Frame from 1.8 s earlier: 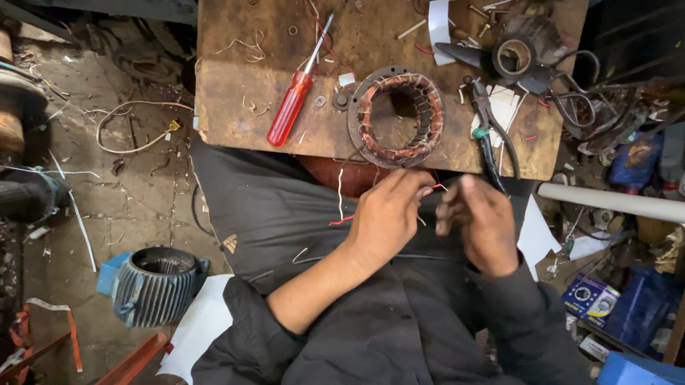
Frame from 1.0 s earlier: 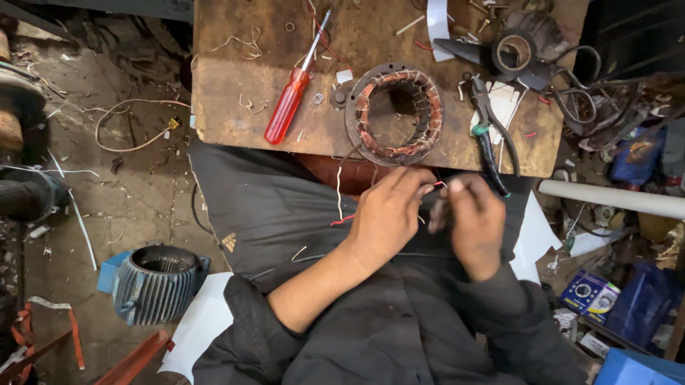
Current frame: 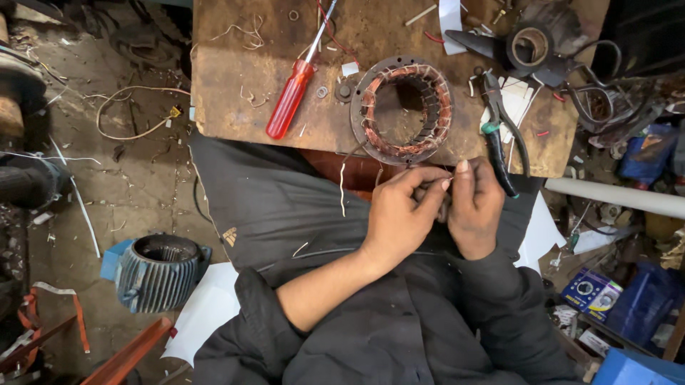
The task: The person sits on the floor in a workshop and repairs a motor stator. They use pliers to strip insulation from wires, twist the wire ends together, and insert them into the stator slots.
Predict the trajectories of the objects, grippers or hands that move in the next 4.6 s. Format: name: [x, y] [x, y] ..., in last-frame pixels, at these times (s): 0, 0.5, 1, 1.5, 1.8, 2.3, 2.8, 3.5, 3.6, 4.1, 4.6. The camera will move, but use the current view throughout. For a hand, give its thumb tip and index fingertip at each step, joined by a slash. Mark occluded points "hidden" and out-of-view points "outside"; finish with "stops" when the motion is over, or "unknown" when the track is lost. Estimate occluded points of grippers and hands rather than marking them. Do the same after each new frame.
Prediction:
long red lead wire with sleeve: [446, 180] [425, 193] [435, 199] [437, 195] [434, 187] [429, 180] [410, 215] stops
large black scissors: [544, 68] [544, 68] [544, 68] [544, 68] [544, 68] [544, 68] [544, 68] [544, 68] [544, 68] [490, 64] [529, 83]
left hand: [445, 183]/[446, 177] [412, 223]/[418, 194] [434, 214]/[446, 210] [440, 195]/[450, 190] [435, 190]/[446, 186] [429, 182]/[446, 178] [397, 243]/[391, 213] [390, 248]/[393, 239] [388, 245]/[393, 234] [676, 114]/outside [484, 316]/[525, 293]
right hand: [463, 165]/[457, 176] [434, 224]/[432, 224] [421, 251]/[427, 232] [425, 252]/[434, 219] [428, 251]/[432, 218] [425, 248]/[430, 219] [523, 92]/[539, 89] [543, 58]/[545, 57] [573, 23]/[577, 32] [476, 172]/[486, 170] [501, 190]/[508, 184]

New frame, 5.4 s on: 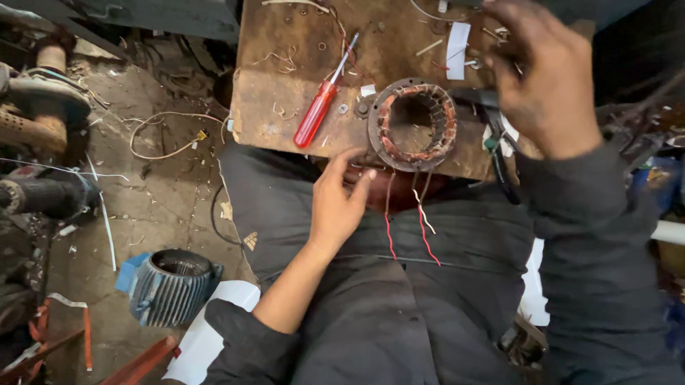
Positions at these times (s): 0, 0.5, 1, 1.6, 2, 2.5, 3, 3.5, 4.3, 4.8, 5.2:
white lead wire with sleeve: [382, 185] [389, 180] [443, 167] [494, 163] [489, 159] [487, 152] [520, 150] [477, 152] [473, 163] [478, 151] [477, 159]
thin white binding string: [471, 45] [525, 77] stops
left hand: [371, 172]/[362, 149] [390, 179]/[391, 172] [390, 169]/[398, 148] [387, 165]/[410, 146] [389, 164]/[410, 147] [397, 168]/[408, 147] [395, 170]/[412, 151] [399, 172]/[410, 153] [407, 165]/[411, 152] [403, 174]/[413, 155] [407, 172]/[410, 161]
right hand: [497, 59]/[500, 16] [387, 212]/[397, 191] [464, 182]/[455, 164] [388, 206]/[405, 193] [425, 190]/[433, 181] [437, 168]/[437, 157] [451, 167]/[443, 153] [406, 186]/[420, 180] [410, 186]/[413, 168] [427, 169]/[435, 164] [453, 166]/[465, 154]

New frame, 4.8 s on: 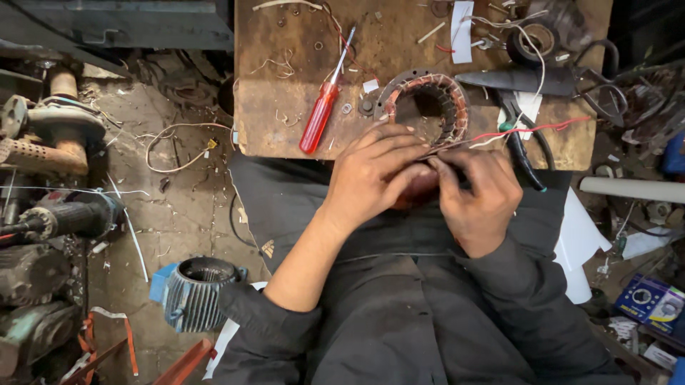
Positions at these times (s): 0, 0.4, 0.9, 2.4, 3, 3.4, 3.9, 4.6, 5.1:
long red lead wire with sleeve: [443, 218] [443, 218] [442, 185] hidden [484, 136] [494, 128] [501, 122] stops
white lead wire with sleeve: [492, 138] [491, 145] [490, 154] hidden [483, 140] [493, 135] [499, 131] stops
thin white binding string: [537, 56] [537, 56] [537, 56] [537, 56] [537, 56] [537, 56] [534, 37] [535, 60] [536, 86]
left hand: [414, 168]/[423, 148] [418, 165]/[420, 154] [419, 163]/[418, 153] [420, 162]/[429, 149] [423, 155]/[426, 151] [428, 151]/[430, 139] [429, 153]/[435, 140] [432, 152]/[435, 141] [427, 151]/[427, 141]
right hand: [438, 160]/[447, 154] [467, 153]/[479, 140] [433, 192]/[448, 180] [462, 160]/[467, 137] [514, 144]/[522, 127] [544, 45]/[555, 21] [523, 21]/outside [465, 41]/[453, 31] [566, 119]/[567, 108]

